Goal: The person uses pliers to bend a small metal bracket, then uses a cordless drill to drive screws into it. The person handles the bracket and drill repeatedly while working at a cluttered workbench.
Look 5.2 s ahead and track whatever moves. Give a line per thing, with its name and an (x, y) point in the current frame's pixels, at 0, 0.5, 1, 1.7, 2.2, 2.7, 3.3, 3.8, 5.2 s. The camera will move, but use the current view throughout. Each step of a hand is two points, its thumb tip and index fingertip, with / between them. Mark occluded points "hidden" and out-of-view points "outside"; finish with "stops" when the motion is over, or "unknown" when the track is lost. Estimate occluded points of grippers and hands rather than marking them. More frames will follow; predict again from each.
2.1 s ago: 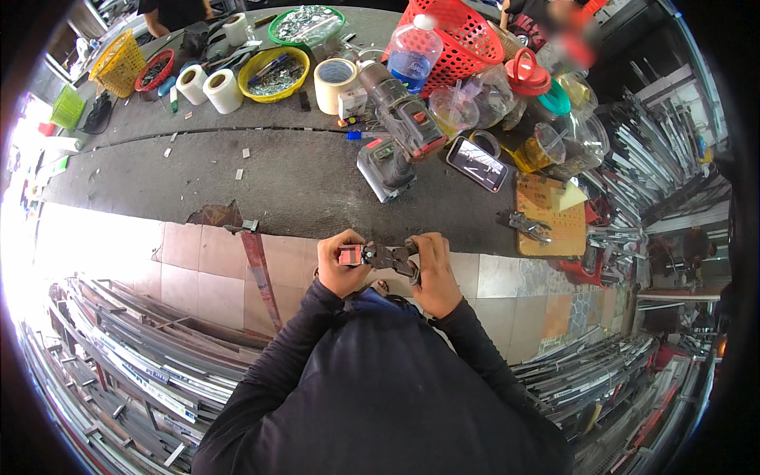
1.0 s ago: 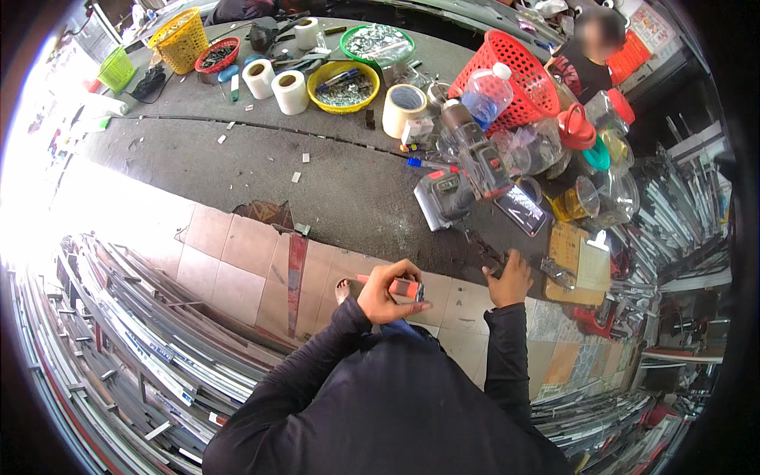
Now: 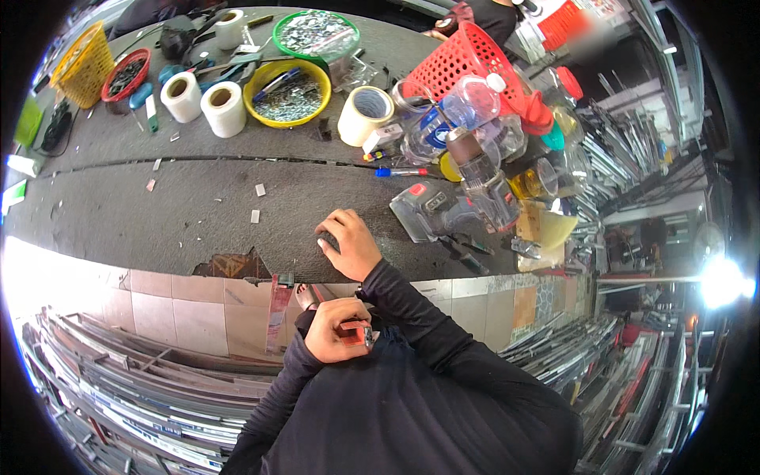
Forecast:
red metal profile with bracket: (356, 332) (363, 324) (367, 329) (352, 334) (364, 347) (394, 346) (405, 319) (406, 309) (390, 306)
cordless drill: (469, 194) (469, 194) (469, 194) (465, 188) (398, 272) (544, 217) (459, 172) stops
left hand: (369, 344)/(365, 323) (373, 341)/(372, 318) (379, 347)/(376, 322) (363, 334)/(360, 327) (373, 341)/(372, 337) (402, 335)/(399, 330) (412, 328)/(409, 307) (411, 326)/(417, 308) (311, 117)/(298, 111)
right hand: (323, 242)/(324, 229) (347, 240)/(353, 209) (346, 243)/(351, 208) (410, 213)/(440, 187) (360, 281)/(364, 258) (530, 210)/(526, 200) (426, 177)/(441, 157) (438, 275)/(446, 263) (382, 309)/(370, 291)

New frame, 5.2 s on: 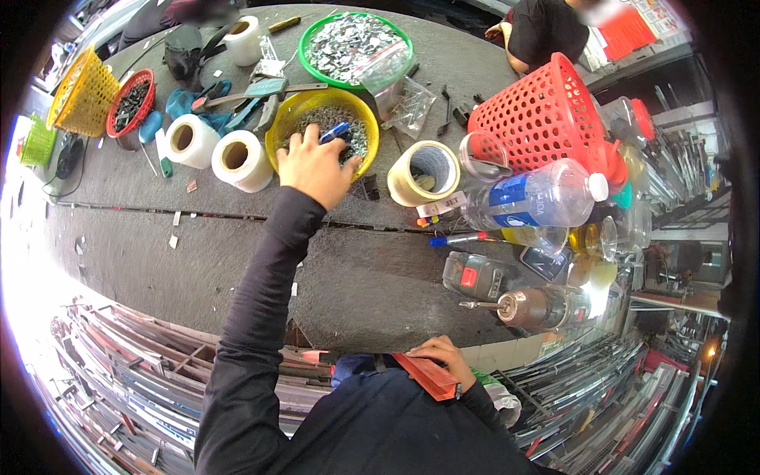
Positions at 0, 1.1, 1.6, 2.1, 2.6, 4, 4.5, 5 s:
red metal profile with bracket: (427, 375) (414, 366) stops
clear zip bag of screws: (385, 64) (387, 68) (377, 237) (376, 269) (379, 268) (338, 281) (343, 280) (334, 311)
left hand: (354, 162)/(338, 152) (358, 47)/(354, 45) (372, 276)/(369, 264) (379, 291)/(362, 269) (369, 292)/(369, 278) (263, 290)/(250, 290) (286, 295)/(284, 284) (304, 321)/(300, 290)
right hand: (420, 370)/(410, 353) (438, 377)/(444, 333) (424, 314)/(414, 304) (380, 269)/(380, 270) (370, 277)/(376, 271) (385, 266)/(352, 262) (377, 261)/(358, 257) (388, 256)/(367, 259)

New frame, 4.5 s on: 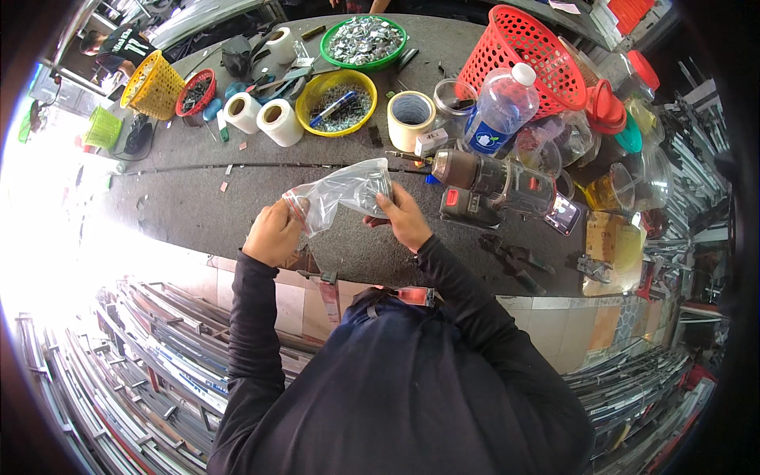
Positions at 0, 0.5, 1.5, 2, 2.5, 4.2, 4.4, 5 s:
clear zip bag of screws: (341, 194) (330, 205) (324, 230) (327, 234) (326, 234) (281, 224) stops
long metal screw: hidden hidden hidden hidden hidden (347, 215) (376, 229) (377, 231)
left hand: (299, 212)/(301, 208) (305, 221)/(309, 205) (331, 236)/(328, 229) (326, 242)/(325, 228) (331, 229)/(328, 225) (336, 217)/(340, 213) (373, 232)/(379, 229) (371, 233)/(375, 227)
right hand: (379, 194)/(367, 195) (383, 184)/(369, 192) (357, 227)/(356, 222) (355, 226)/(353, 223) (357, 226)/(353, 223) (487, 198)/(506, 172) (478, 196)/(493, 164) (479, 200)/(492, 172)

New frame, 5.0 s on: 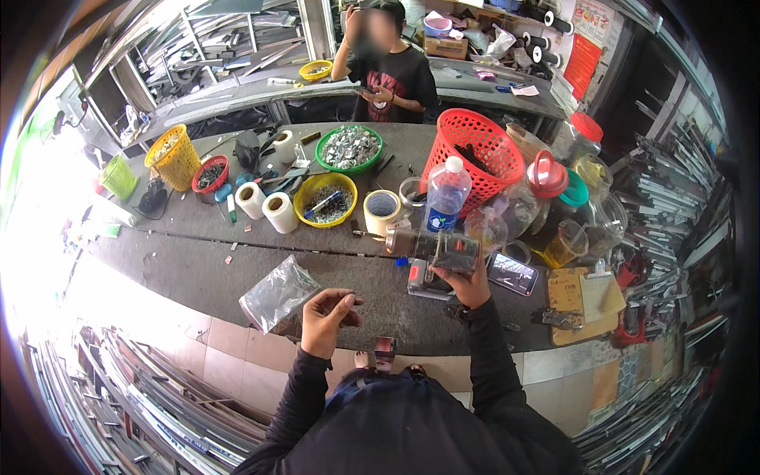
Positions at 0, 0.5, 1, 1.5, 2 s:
cordless drill: (437, 254) (466, 298) (456, 330) (459, 342) (502, 356)
long metal screw: (353, 297) (341, 283) (340, 296) (343, 313) (378, 310)
left hand: (348, 297)/(351, 295) (339, 288)/(342, 279) (341, 301)/(343, 295) (346, 322)/(348, 314) (398, 329)/(407, 315)
right hand: (436, 271)/(446, 247) (459, 335)/(497, 282) (450, 357)/(465, 323) (455, 368)/(464, 332) (504, 368)/(482, 349)

